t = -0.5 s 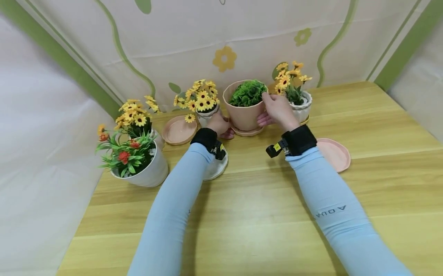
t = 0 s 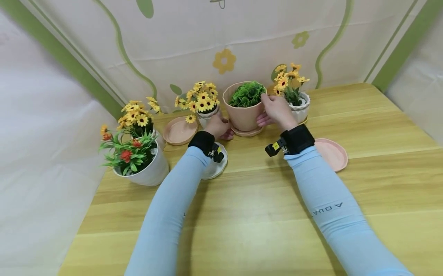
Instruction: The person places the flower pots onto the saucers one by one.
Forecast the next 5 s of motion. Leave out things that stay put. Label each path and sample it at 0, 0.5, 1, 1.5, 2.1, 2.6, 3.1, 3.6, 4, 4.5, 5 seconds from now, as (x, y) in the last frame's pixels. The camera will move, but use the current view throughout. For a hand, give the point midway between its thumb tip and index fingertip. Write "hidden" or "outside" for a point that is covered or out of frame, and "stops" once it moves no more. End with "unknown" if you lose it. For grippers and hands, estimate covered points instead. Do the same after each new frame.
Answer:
pink saucer: (330, 155) (330, 155) (330, 155) (330, 155) (322, 154) (325, 155) (308, 143) (303, 145) (305, 148) stops
left hand: (230, 122) (224, 120) (239, 140) (244, 146) (232, 143) (225, 140) (218, 135) (212, 132) (208, 131) (196, 116) (202, 113)
right hand: (261, 97) (262, 96) (264, 102) (314, 107) (330, 142) (331, 143) (323, 136) (317, 138) (319, 141) (320, 139) (318, 136)

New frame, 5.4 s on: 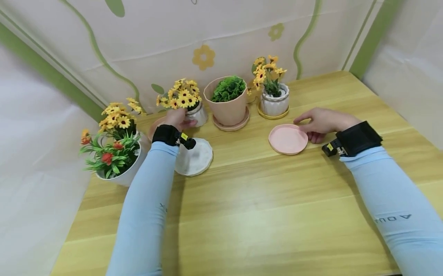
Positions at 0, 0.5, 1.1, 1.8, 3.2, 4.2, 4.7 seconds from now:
pink saucer: (288, 139) (288, 139) (288, 139) (289, 139) (289, 147) stops
white pot with yellow daisies: (188, 103) (189, 104) (179, 100) (206, 123) (288, 116) (291, 119) (290, 120)
left hand: (184, 109) (183, 110) (174, 104) (205, 122) (284, 111) (281, 120) (278, 124)
right hand: (298, 126) (298, 126) (298, 126) (299, 126) (301, 127) (305, 129) (306, 131)

